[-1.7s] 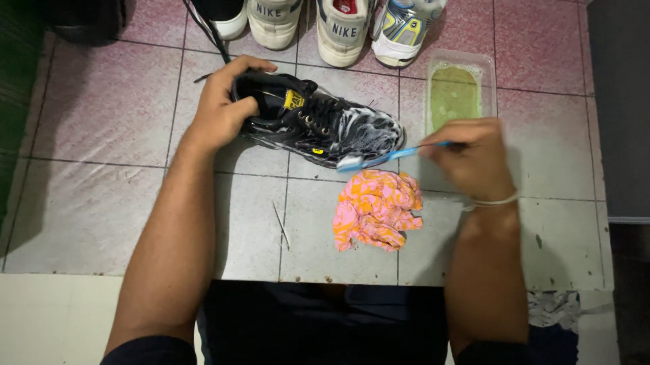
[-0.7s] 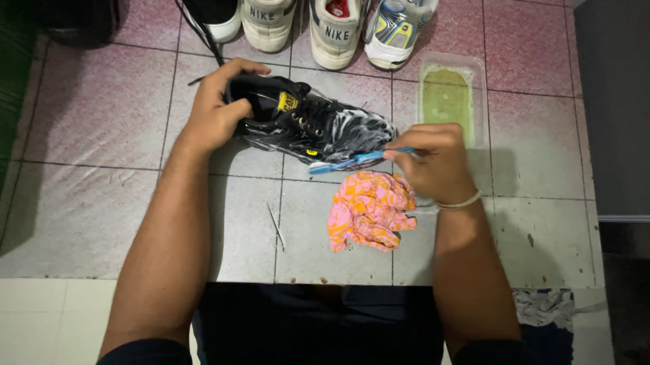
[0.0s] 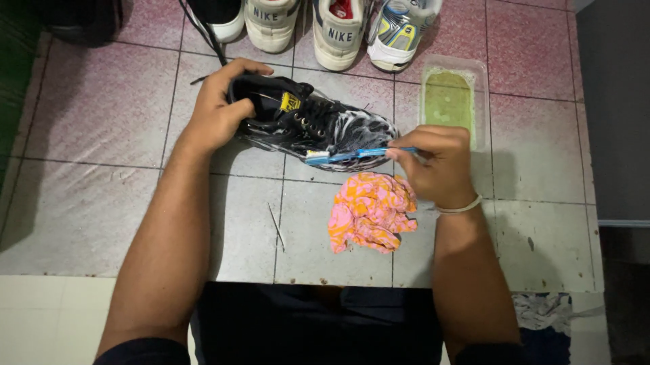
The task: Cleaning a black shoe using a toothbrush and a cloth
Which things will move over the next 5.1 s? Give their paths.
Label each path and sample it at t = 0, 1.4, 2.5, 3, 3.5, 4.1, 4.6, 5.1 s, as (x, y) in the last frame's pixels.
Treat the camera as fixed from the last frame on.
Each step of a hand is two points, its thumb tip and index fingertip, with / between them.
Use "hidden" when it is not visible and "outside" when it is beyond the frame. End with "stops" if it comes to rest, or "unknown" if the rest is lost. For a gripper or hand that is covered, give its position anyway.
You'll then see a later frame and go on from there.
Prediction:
blue toothbrush: (366, 153) (359, 146) (368, 147) (355, 150) (335, 147) (331, 153) (335, 152) (346, 147)
right hand: (385, 147)/(391, 150) (383, 146)/(385, 147) (395, 145)/(399, 148) (378, 151)/(385, 156) (360, 153)/(364, 150) (349, 158)/(353, 157) (356, 157)/(359, 153) (373, 151)/(377, 151)

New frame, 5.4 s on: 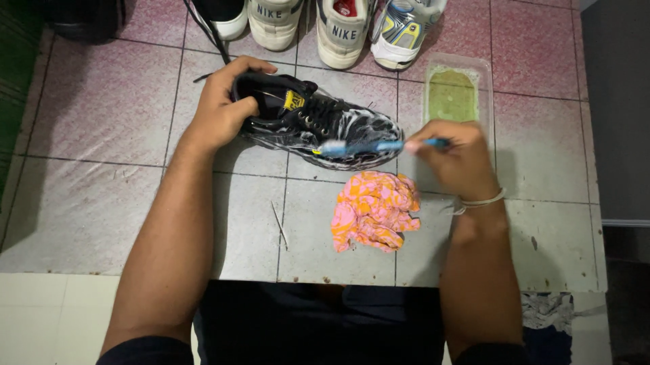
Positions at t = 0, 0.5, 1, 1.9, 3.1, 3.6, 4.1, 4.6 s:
blue toothbrush: (382, 146) (412, 125) (430, 142) (421, 149) (410, 135) (418, 145) (416, 127) (397, 150)
right hand: (406, 145)/(411, 149) (437, 128)/(441, 132) (453, 140)/(456, 138) (440, 146)/(443, 144) (433, 139)/(434, 139) (444, 144)/(442, 143) (442, 133)/(444, 131) (419, 148)/(420, 145)

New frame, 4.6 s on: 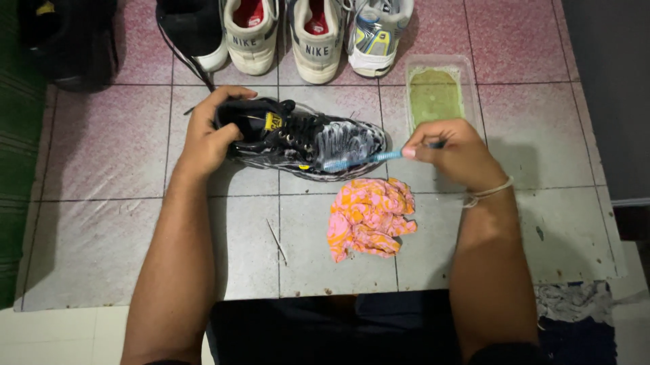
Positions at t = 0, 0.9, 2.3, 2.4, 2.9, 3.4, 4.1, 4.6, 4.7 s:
blue toothbrush: (383, 156) (393, 148) (404, 152) (396, 135) (377, 154) (384, 135) (397, 158) (398, 149) (407, 124)
right hand: (404, 152)/(404, 149) (421, 144)/(416, 143) (432, 148)/(435, 151) (420, 138)/(420, 132) (398, 151)/(398, 149) (404, 134)/(408, 133) (417, 147)/(418, 142) (422, 143)/(425, 139) (431, 126)/(437, 123)

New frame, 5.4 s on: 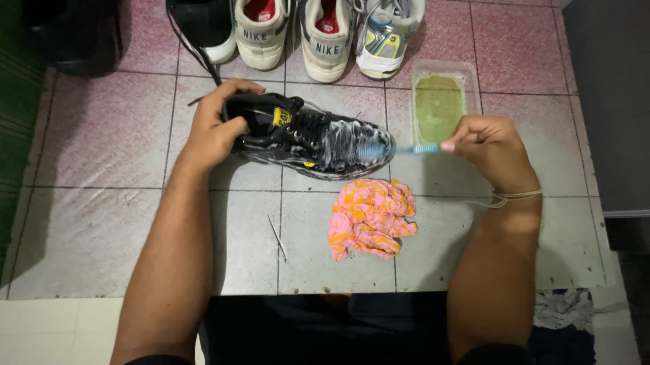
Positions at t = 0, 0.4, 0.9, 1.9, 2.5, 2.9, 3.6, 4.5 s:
black shoe with yellow tongue label: (306, 137) (305, 138) (308, 139) (307, 138) (305, 139) (303, 146) (296, 150) (301, 155)
blue toothbrush: (418, 149) (423, 152) (453, 94) (400, 139) (375, 146) stops
pink and orange cloth: (371, 219) (371, 219) (371, 219) (371, 219) (371, 219) (358, 239) (334, 164) (376, 176)
left hand: (244, 127)/(260, 94) (243, 129)/(259, 95) (256, 128)/(255, 102) (300, 120)/(278, 133) (293, 118)/(278, 122) (286, 118)/(276, 125) (290, 120)/(276, 126) (290, 122)/(278, 127)
right hand: (440, 147)/(456, 151) (448, 146)/(463, 151) (478, 108)/(485, 118) (411, 187)/(414, 157) (394, 193)/(403, 177) (363, 261)/(367, 244) (337, 175)/(324, 168) (393, 191)/(392, 185)

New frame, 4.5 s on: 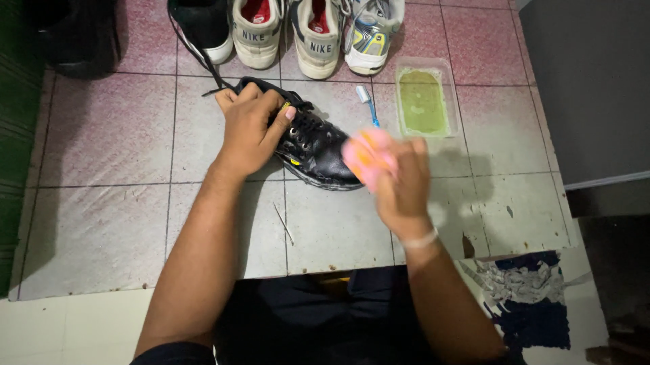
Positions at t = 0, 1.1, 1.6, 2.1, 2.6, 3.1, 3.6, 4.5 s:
black shoe with yellow tongue label: (304, 139) (301, 139) (307, 130) (306, 128) (304, 130) (305, 137) (307, 136) (303, 126)
pink and orange cloth: (370, 157) (364, 160) (350, 136) (366, 138) (362, 121) (376, 160) (349, 181) (326, 168)
right hand: (387, 167)/(386, 161) (377, 168)/(369, 156) (357, 138)/(357, 130) (376, 143)/(370, 136) (370, 119)/(363, 112) (378, 164)/(373, 160) (344, 200)/(345, 184) (315, 179)/(321, 167)

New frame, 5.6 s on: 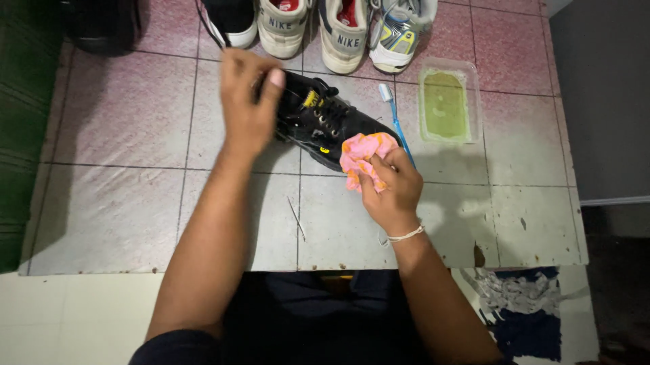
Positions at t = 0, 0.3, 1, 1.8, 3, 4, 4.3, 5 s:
black shoe with yellow tongue label: (324, 122) (326, 122) (326, 135) (320, 134) (324, 135) (323, 135) (326, 130) (325, 126)
pink and orange cloth: (367, 158) (371, 157) (374, 154) (387, 139) (362, 124) (343, 132) (398, 107) (366, 122)
left hand: (277, 72)/(279, 67) (290, 112)/(285, 78) (286, 170)/(279, 140) (279, 138)/(270, 139) (298, 148)/(287, 148) (290, 138)/(280, 147) (293, 138)/(281, 147) (291, 131)/(281, 141)
right hand: (363, 170)/(369, 159) (366, 166)/(373, 151) (366, 158)/(372, 141) (378, 142)/(387, 133) (342, 125)/(357, 131) (350, 123)/(335, 129) (382, 112)/(392, 114) (361, 129)/(369, 131)

